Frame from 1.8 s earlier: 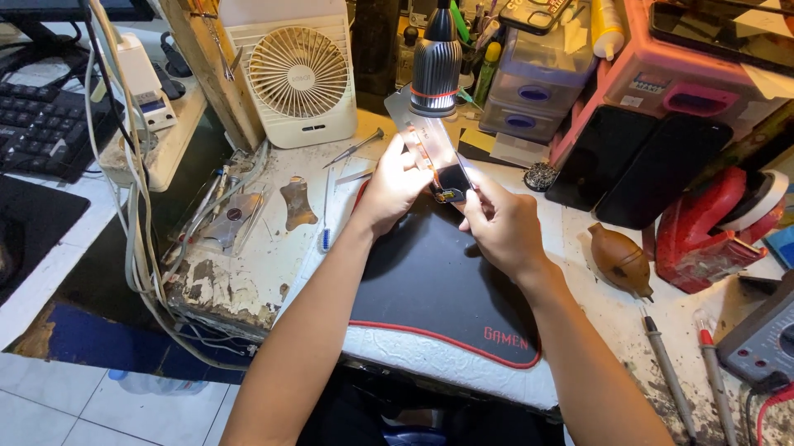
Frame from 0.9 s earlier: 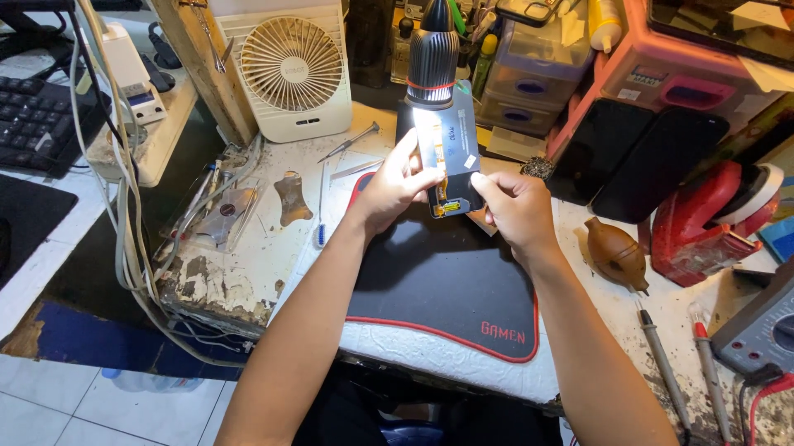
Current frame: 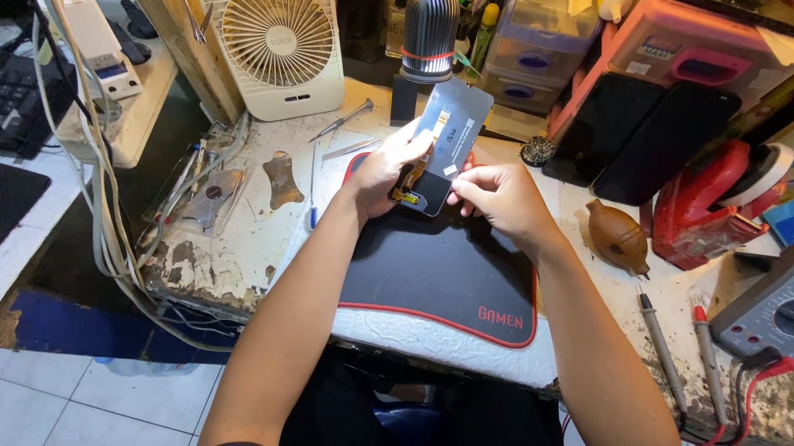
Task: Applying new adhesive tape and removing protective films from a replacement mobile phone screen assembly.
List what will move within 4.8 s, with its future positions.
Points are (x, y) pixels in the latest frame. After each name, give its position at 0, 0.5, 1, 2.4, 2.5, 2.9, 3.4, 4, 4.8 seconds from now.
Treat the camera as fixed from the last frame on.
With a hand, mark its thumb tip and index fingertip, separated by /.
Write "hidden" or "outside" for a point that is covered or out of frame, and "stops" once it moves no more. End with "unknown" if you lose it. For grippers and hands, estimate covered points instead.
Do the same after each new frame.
left hand: (435, 132)/(449, 115) (427, 129)/(460, 133) (425, 128)/(461, 137) (426, 140)/(451, 157) (424, 138)/(449, 155) (425, 137)/(451, 153) (427, 133)/(454, 149) (426, 131)/(454, 144) (429, 118)/(464, 125)
right hand: (457, 186)/(449, 194) (457, 191)/(448, 201) (455, 194)/(448, 203) (455, 202)/(448, 214) (454, 201)/(447, 215) (456, 200)/(447, 214) (452, 196)/(448, 209) (456, 198)/(447, 209) (455, 180)/(451, 198)

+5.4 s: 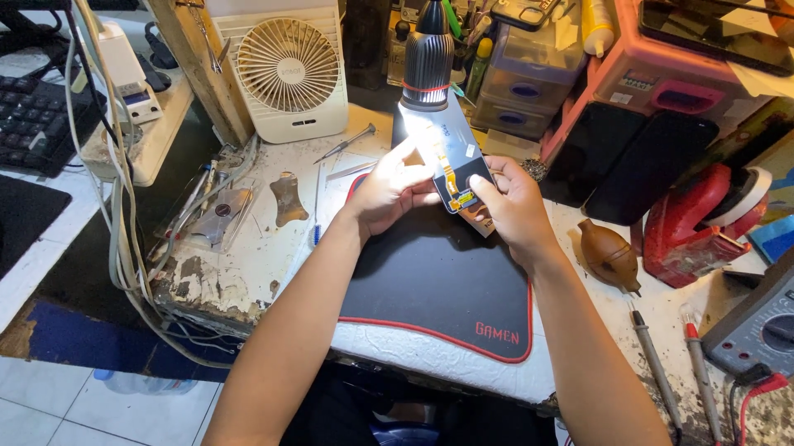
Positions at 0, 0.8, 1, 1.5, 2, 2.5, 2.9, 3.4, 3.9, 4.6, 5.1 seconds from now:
left hand: (439, 166)/(440, 133) (433, 158)/(427, 124) (434, 162)/(430, 128) (438, 172)/(435, 128) (437, 182)/(440, 149) (439, 187)/(436, 151) (438, 183)/(436, 150) (437, 186)/(434, 152) stops
right hand: (470, 176)/(471, 164) (463, 206)/(464, 165) (462, 202)/(463, 165) (475, 181)/(467, 169) stops

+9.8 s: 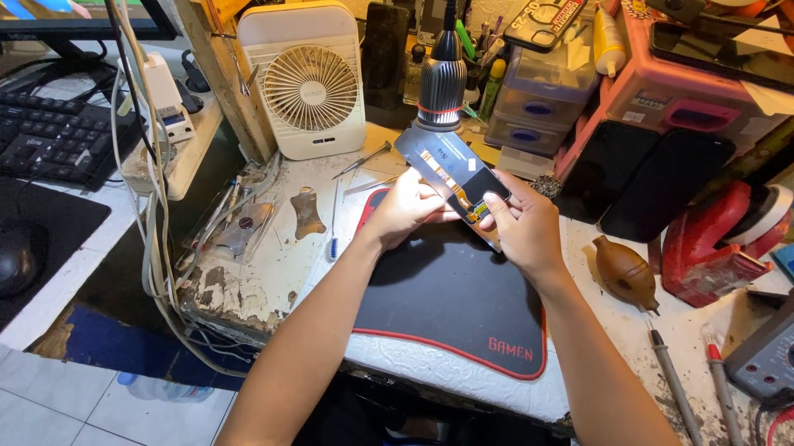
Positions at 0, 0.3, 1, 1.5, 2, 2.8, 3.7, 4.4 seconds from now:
left hand: (453, 203)/(450, 165) (451, 207)/(451, 171) (454, 205)/(451, 168) (454, 207)/(452, 172) (454, 204)/(451, 168) (457, 207)/(457, 179) stops

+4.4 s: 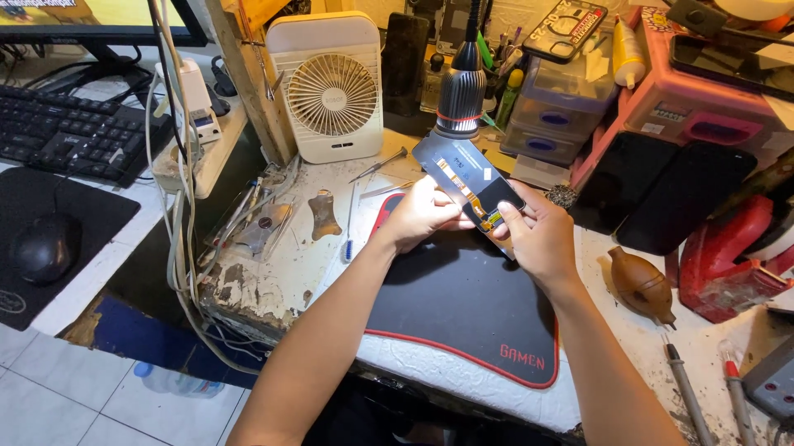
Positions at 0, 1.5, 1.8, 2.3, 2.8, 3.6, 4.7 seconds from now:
right hand: (500, 205)/(501, 181) (501, 206)/(502, 183) (501, 205)/(503, 182) (500, 204)/(502, 180) (504, 203)/(505, 178) (508, 206)/(509, 184) (478, 209)/(477, 201)

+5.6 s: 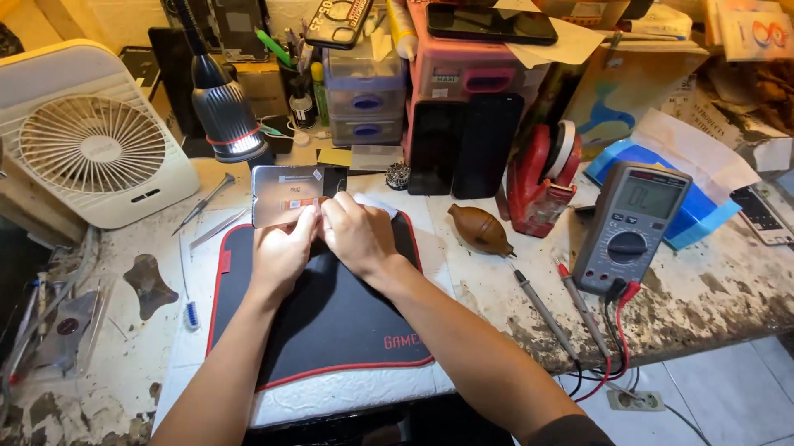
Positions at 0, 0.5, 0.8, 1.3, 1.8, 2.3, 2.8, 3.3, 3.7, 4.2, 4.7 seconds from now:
phone screen assembly: (298, 196) (284, 191) (283, 191) (283, 195) (283, 194) (285, 192) (267, 182) (270, 184) (280, 185) stops
left hand: (314, 218)/(315, 216) (307, 205)/(314, 207) (301, 210)/(307, 212) (303, 210)/(306, 210) (305, 208)/(305, 204) (308, 208)/(309, 203) (288, 193)/(298, 198) (291, 197)/(302, 205) (297, 199)/(312, 220) (293, 201)/(305, 213) (295, 209)/(309, 220)
right hand: (328, 213)/(330, 220) (326, 208)/(329, 218) (512, 196)/(514, 192) (619, 254)/(643, 250) (629, 245)/(636, 267) (629, 246)/(632, 266) (319, 202)/(315, 199) (314, 205)/(308, 200) (318, 208)/(315, 205) (316, 208)/(317, 209) (319, 209)/(323, 210)

